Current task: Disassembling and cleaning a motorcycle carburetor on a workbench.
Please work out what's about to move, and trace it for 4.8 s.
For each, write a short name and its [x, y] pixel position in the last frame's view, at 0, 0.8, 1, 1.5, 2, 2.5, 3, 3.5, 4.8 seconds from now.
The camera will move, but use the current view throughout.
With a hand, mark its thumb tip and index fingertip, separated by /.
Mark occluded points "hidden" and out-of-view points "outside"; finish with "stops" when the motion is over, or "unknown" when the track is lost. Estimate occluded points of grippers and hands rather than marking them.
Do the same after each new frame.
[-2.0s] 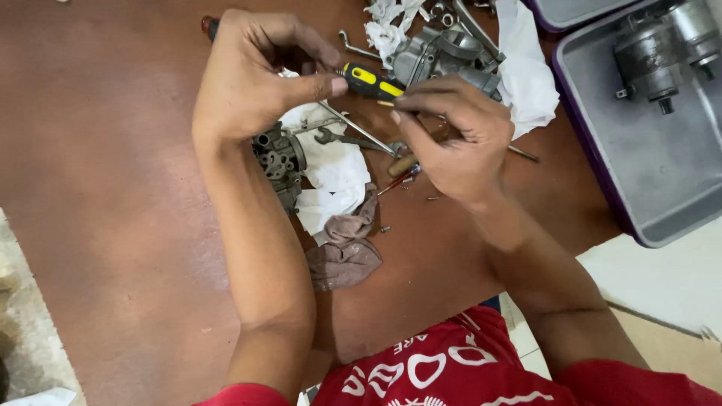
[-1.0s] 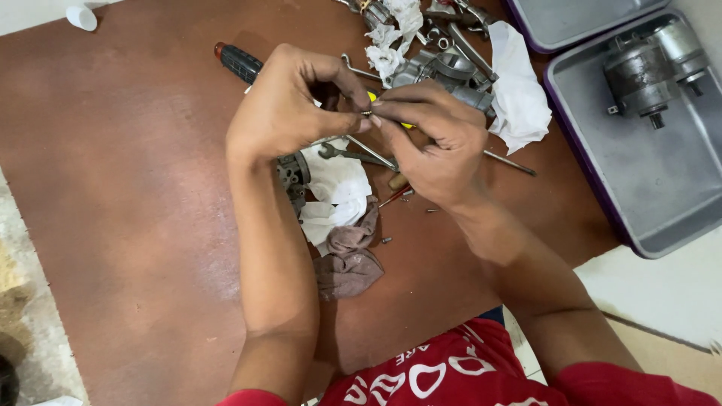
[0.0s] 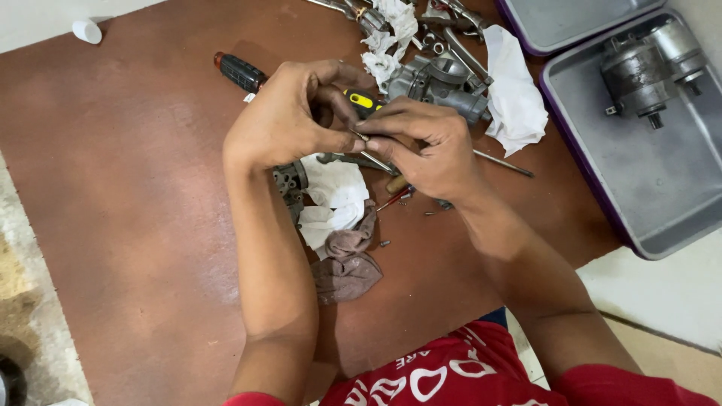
left hand: [351, 152]/[368, 88] [347, 160]/[364, 67] [314, 120]/[305, 41] [159, 50]/[138, 20] [193, 54]/[178, 37] [256, 94]/[256, 79] [262, 95]/[266, 88] [261, 95]/[267, 88] [248, 98]/[246, 80]
right hand: [369, 145]/[362, 128] [370, 138]/[368, 130] [361, 147]/[357, 140] [275, 213]/[267, 208] [260, 207]/[249, 200] [260, 212]/[249, 199] [266, 212]/[250, 204] [370, 144]/[362, 132] [398, 186]/[395, 180]

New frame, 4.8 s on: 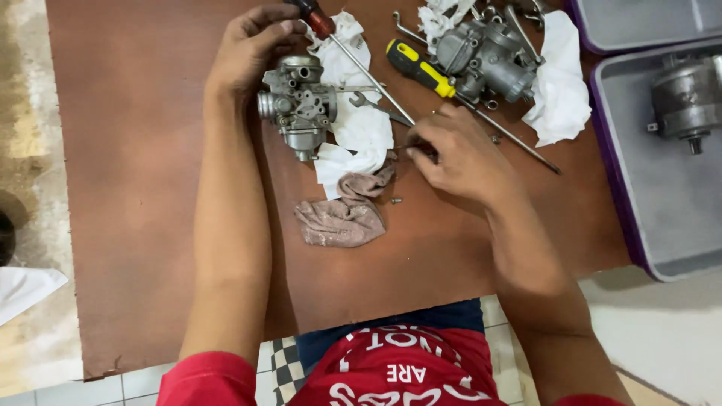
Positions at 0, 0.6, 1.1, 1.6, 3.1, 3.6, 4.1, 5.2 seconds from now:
grey metal carburetor with shiny round cap: [298, 106] [298, 106] [298, 106] [298, 106] [289, 92] [292, 88] [292, 85] [292, 93]
clear-handled tester screwdriver with red shaft: hidden hidden [301, 135] [264, 69] [214, 42] [221, 49] [251, 76] [245, 106]
left hand: [292, 27]/[294, 12] [295, 38]/[303, 24] [292, 29]/[299, 35] [297, 34]/[307, 28] stops
right hand: [413, 155]/[412, 147] [381, 116]/[354, 92] [335, 88]/[293, 71] [297, 87]/[295, 79] [271, 88]/[242, 22] [272, 93]/[256, 38] [320, 88]/[275, 81] [288, 125]/[299, 125]

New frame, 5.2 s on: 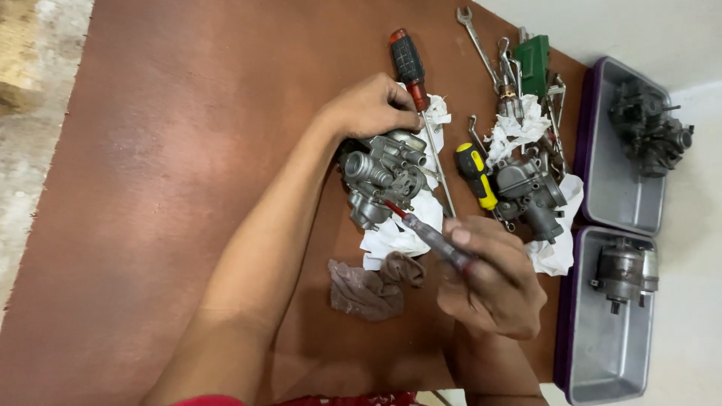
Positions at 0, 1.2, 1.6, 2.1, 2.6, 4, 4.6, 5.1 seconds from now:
left hand: [417, 125]/[413, 128] [425, 128]/[422, 128] [425, 129]/[421, 128] [425, 128]/[422, 127] [423, 129]/[420, 128] [423, 136]/[417, 136] stops
right hand: [443, 258]/[450, 261] [454, 266]/[458, 248] [436, 250]/[464, 250] [442, 252]/[443, 239] [449, 250]/[451, 251] [431, 255]/[437, 243] [417, 260]/[426, 255] [425, 257]/[437, 247]

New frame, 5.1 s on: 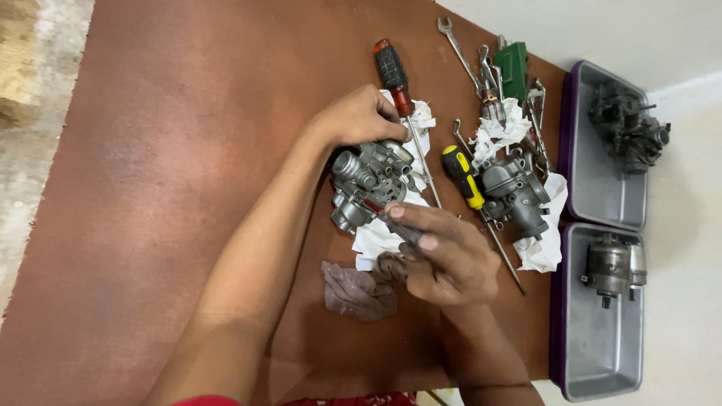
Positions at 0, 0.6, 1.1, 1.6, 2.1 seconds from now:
clear-handled tester screwdriver with red shaft: [400, 228] [426, 211] [409, 245] [472, 241] [414, 240]
right hand: [407, 253]/[416, 241] [471, 215]/[431, 238] [447, 241]/[392, 263] [546, 255]/[469, 262] [400, 237]/[410, 230]

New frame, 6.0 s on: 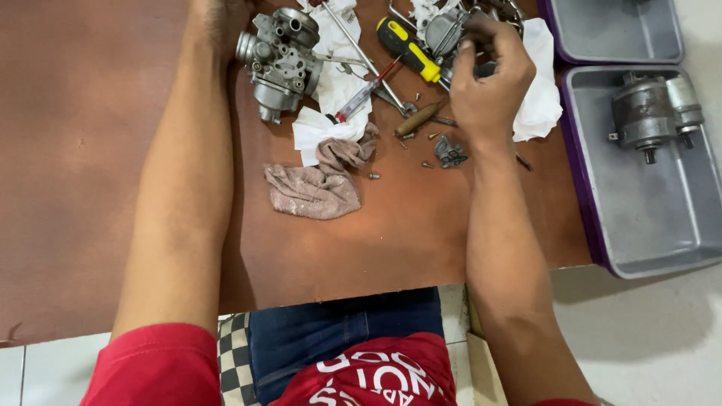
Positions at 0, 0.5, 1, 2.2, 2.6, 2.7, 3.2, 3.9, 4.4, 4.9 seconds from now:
small grey metal valve cover: [449, 152] [449, 152] [449, 152] [449, 152] [453, 160] [453, 158] [425, 98] [334, 54] stops
right hand: [468, 46]/[468, 22] [478, 43]/[477, 21] [394, 78]/[394, 50] [471, 135]/[461, 121] [464, 174]/[458, 143] [460, 174]/[456, 145] [435, 114]/[443, 103] [347, 84]/[352, 65] [348, 75]/[352, 56] [350, 68]/[354, 55]

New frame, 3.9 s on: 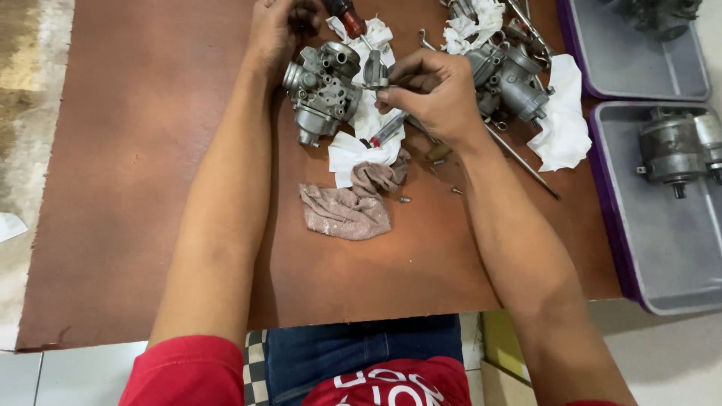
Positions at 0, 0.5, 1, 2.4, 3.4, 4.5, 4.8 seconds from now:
small grey metal valve cover: [376, 72] [379, 72] [378, 74] [383, 81] hidden [415, 150] [415, 150]
pinkish-brown cloth rag: [352, 202] [352, 202] [352, 202] [352, 202] [357, 205] [345, 181] [344, 183]
left hand: outside/[315, 4] outside outside [334, 21]/[343, 30] [331, 20]/[340, 31] [330, 20]/[336, 36] [328, 21]/[336, 36]
right hand: [385, 100]/[391, 82] [387, 91]/[391, 74] [388, 85]/[393, 74] [349, 101]/[367, 66] [411, 206]/[414, 180] [339, 102]/[356, 45] [341, 107]/[354, 47]

